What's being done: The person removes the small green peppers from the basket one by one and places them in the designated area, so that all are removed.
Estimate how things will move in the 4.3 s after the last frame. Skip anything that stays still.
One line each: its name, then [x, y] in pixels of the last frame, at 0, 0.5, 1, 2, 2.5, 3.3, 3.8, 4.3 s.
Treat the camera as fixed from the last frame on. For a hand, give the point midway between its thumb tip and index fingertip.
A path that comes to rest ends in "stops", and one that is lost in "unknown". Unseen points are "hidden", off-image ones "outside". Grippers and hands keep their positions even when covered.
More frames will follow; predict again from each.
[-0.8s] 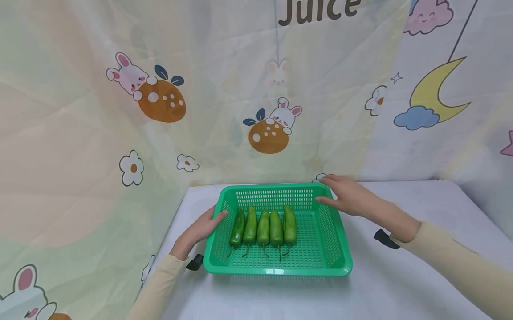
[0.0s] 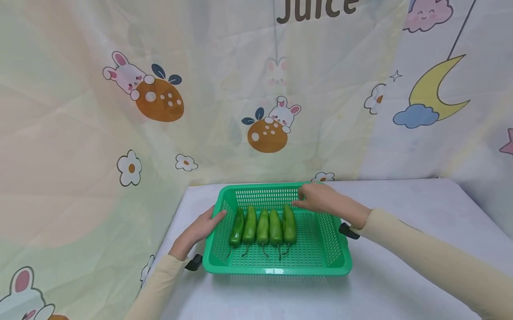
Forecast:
green pepper: [289, 227] [289, 227] [289, 227] [290, 227] [290, 219] [297, 206] [305, 202] [318, 198]
right hand: [301, 208] [293, 215] [291, 218] [292, 223] [292, 214] [300, 206] [310, 203] [323, 198]

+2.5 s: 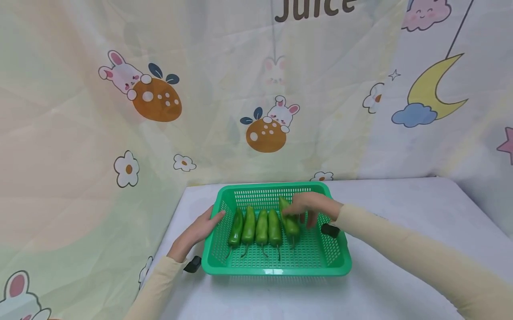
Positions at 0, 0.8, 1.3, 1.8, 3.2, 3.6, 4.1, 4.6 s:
green pepper: [289, 219] [297, 206] [305, 202] [318, 198] [356, 208] [357, 215] [355, 219] [355, 220]
right hand: [291, 214] [299, 206] [309, 203] [322, 198] [358, 208] [362, 214] [359, 216] [360, 219]

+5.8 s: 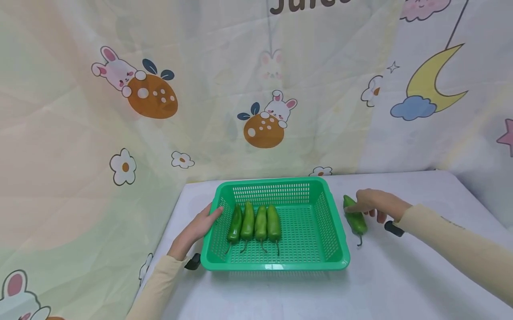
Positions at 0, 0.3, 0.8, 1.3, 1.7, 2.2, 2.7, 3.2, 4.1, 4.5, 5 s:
right hand: [358, 211] [357, 209] [354, 205] [347, 189] [339, 184] [320, 189] [300, 197] [282, 220] [273, 220] [272, 214] [273, 215]

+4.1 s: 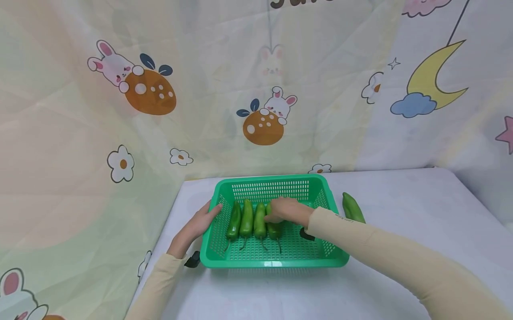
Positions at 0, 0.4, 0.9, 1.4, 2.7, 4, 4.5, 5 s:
green pepper: [273, 222] [275, 222] [274, 222] [277, 221] [283, 208] [323, 203] [347, 201] [368, 202]
right hand: [272, 217] [272, 212] [273, 212] [274, 216] [283, 207] [322, 202] [345, 201] [370, 202]

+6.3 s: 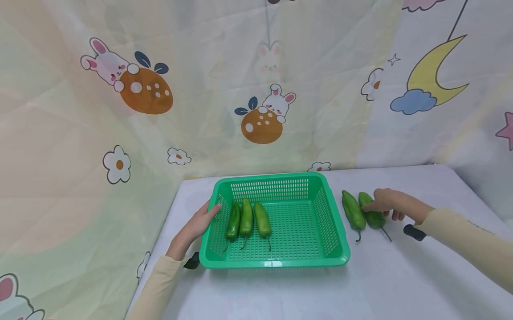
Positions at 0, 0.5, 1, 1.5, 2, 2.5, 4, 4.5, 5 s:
right hand: [376, 207] [375, 202] [376, 198] [367, 195] [358, 194] [352, 187] [295, 196] [285, 207] [272, 217]

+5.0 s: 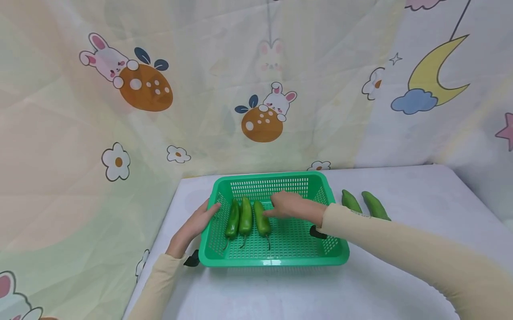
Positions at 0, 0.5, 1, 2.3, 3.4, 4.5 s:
green pepper: [261, 219] [261, 219] [261, 220] [266, 221] [269, 215] [286, 207]
right hand: [272, 216] [265, 217] [261, 220] [263, 216] [270, 215] [286, 208]

